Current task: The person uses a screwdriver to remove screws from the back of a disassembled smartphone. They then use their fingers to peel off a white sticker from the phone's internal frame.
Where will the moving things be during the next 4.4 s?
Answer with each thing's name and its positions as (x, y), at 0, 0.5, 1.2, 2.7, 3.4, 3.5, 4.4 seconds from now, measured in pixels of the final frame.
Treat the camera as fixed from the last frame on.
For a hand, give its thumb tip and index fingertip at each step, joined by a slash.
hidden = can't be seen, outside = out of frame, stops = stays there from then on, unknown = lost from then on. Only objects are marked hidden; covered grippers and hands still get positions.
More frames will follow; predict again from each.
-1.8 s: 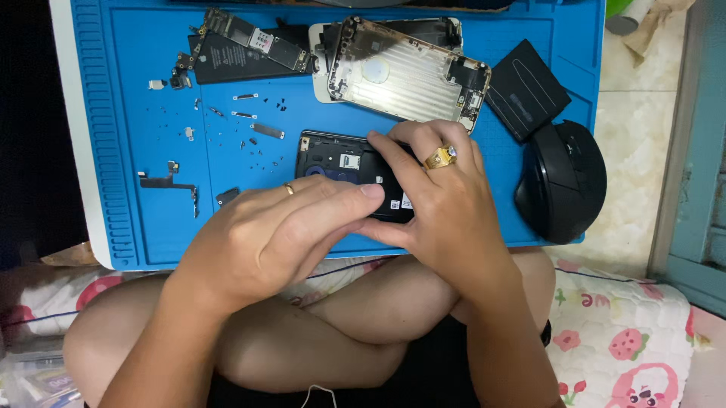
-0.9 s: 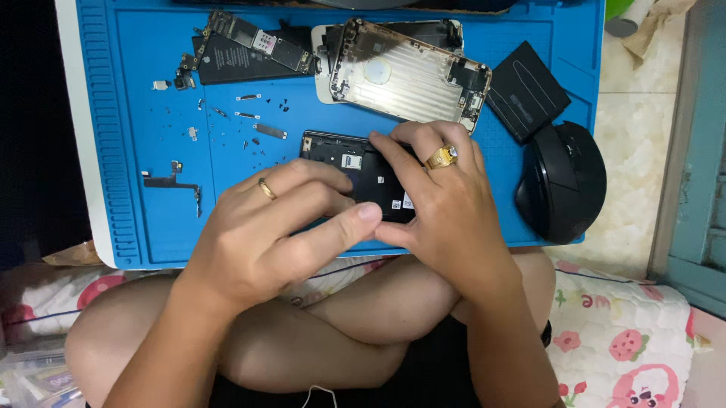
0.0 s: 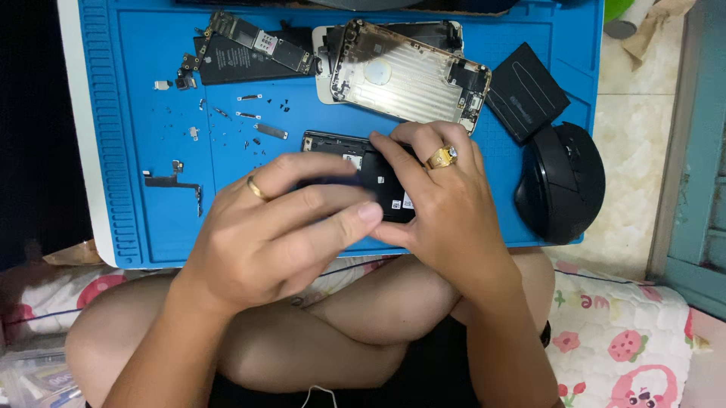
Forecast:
gold precision screwdriver: hidden hidden hidden (215, 85) (180, 103) (193, 106) (207, 111)
left hand: (349, 232)/(372, 209) (356, 231)/(371, 212) (360, 213)/(366, 193) (248, 78)/(218, 74) (217, 92)/(184, 87) (229, 96)/(197, 93) (243, 99)/(211, 95)
right hand: (355, 212)/(375, 137) (354, 213)/(374, 135) (350, 214)/(375, 137) (350, 225)/(376, 135) (399, 225)/(427, 141) (398, 226)/(427, 143) (408, 239)/(422, 154)

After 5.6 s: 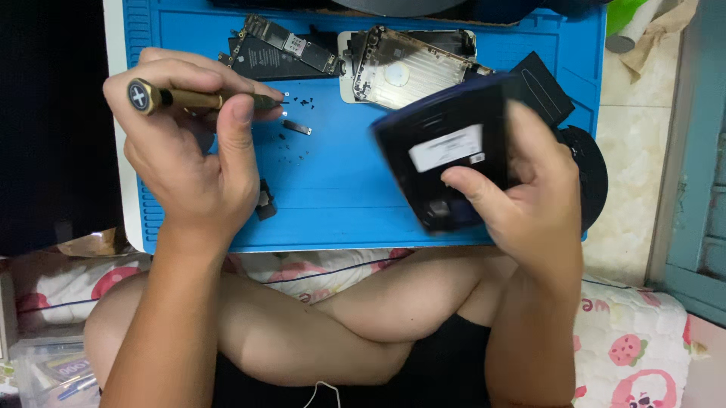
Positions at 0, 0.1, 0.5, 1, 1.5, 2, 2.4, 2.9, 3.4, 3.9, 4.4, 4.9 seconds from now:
black smartphone with white sticker: (448, 159) (429, 176) (403, 186) (402, 192) (404, 192) (404, 194) (404, 194) (411, 199) (433, 221) (410, 212) (400, 197) (402, 196)
gold precision screwdriver: (197, 101) (202, 101) (206, 101) (283, 105) (296, 113) (302, 115) (325, 132) (340, 123) (390, 147) (366, 146) (327, 128) (310, 113)
left hand: (234, 89)/(201, 84) (237, 92)/(202, 81) (241, 92)/(207, 81) (305, 117)/(284, 74) (320, 133)/(278, 68) (320, 135)/(285, 78) (339, 142)/(327, 102) (351, 138)/(349, 87) (392, 159)/(406, 115) (365, 156)/(383, 114) (328, 139)/(337, 95) (329, 137)/(301, 72)
right hand: (443, 168)/(474, 100) (431, 171)/(443, 111) (390, 155)/(382, 130) (379, 156)/(373, 142) (407, 143)/(402, 142) (419, 140)/(412, 143) (396, 158)/(398, 150) (411, 163)/(411, 158) (440, 187)/(435, 185) (416, 180)/(413, 177) (396, 157)/(393, 151) (396, 156)/(393, 150)

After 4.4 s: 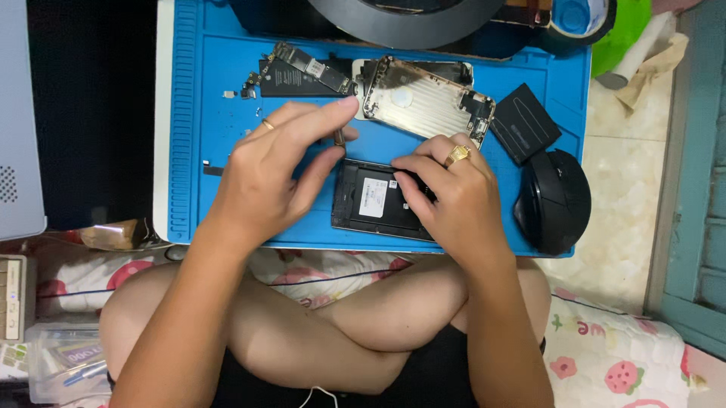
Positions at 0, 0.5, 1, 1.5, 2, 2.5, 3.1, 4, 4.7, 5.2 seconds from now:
gold precision screwdriver: (340, 135) (327, 121) (277, 86) (271, 85) (337, 118) (364, 139) (366, 143) (365, 136) (289, 94) (281, 91)
left hand: (340, 145)/(351, 106) (341, 144)/(322, 86) (300, 91)/(280, 79) (296, 84)/(273, 78) (356, 139)/(321, 65) (361, 153)/(374, 109) (372, 148)/(377, 110) (365, 148)/(373, 96) (309, 94)/(290, 89) (303, 87)/(282, 79)

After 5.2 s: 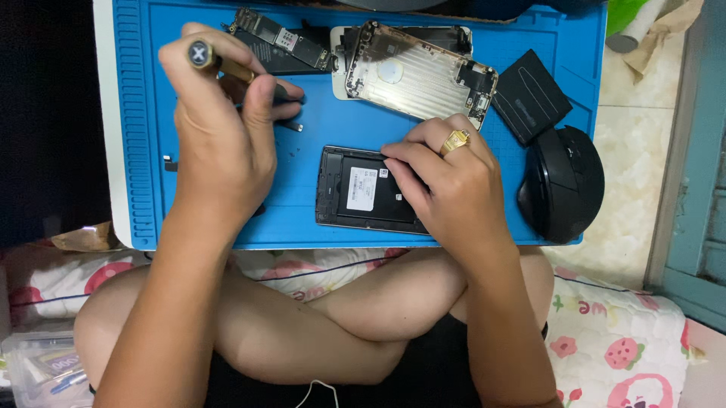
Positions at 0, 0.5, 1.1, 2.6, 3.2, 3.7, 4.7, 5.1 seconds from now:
gold precision screwdriver: (239, 75) (273, 127) (299, 138) (307, 160) (313, 162) (312, 165) (259, 104) (289, 132)
left hand: (266, 70)/(241, 60) (296, 149)/(236, 59) (311, 159)/(287, 98) (315, 162)/(311, 133) (304, 157)/(311, 143) (313, 165)/(313, 146) (294, 121)/(249, 64) (314, 153)/(293, 118)

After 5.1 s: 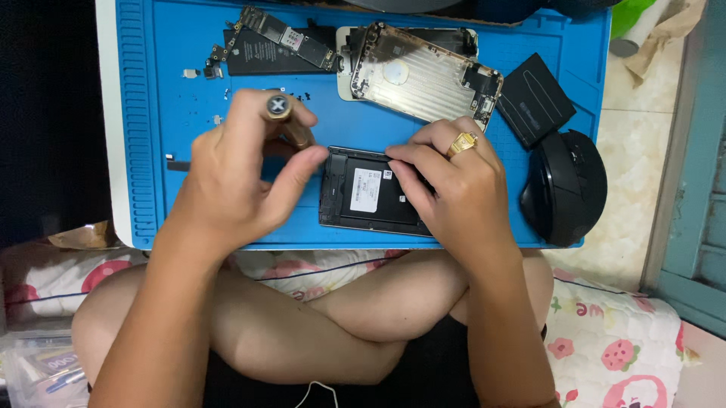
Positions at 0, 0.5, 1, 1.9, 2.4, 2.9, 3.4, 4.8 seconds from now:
gold precision screwdriver: (295, 131) (274, 114) (278, 117) (210, 80) (312, 138) (328, 150) (347, 165) (335, 150)
left hand: (320, 152)/(299, 118) (303, 129)/(279, 107) (308, 136)/(282, 112) (245, 65)/(212, 64) (328, 161)/(303, 97) (340, 171)/(360, 145) (342, 162)/(361, 131) (345, 165)/(340, 111)

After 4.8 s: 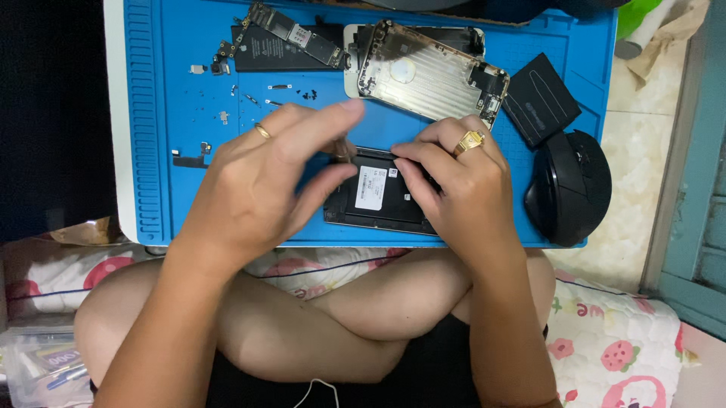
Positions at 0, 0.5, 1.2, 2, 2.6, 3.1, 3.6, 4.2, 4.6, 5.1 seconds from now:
gold precision screwdriver: (343, 147) (316, 122) (333, 142) (350, 165) (346, 161) (283, 97) (262, 71) (236, 93) (309, 151) (324, 171)
left hand: (352, 162)/(349, 108) (334, 149)/(294, 60) (343, 165)/(330, 100) (343, 163)/(366, 128) (356, 172)/(357, 121) (310, 106)/(273, 50) (288, 73)/(263, 64) (266, 98)/(232, 79) (320, 177)/(304, 113) (326, 187)/(328, 136)

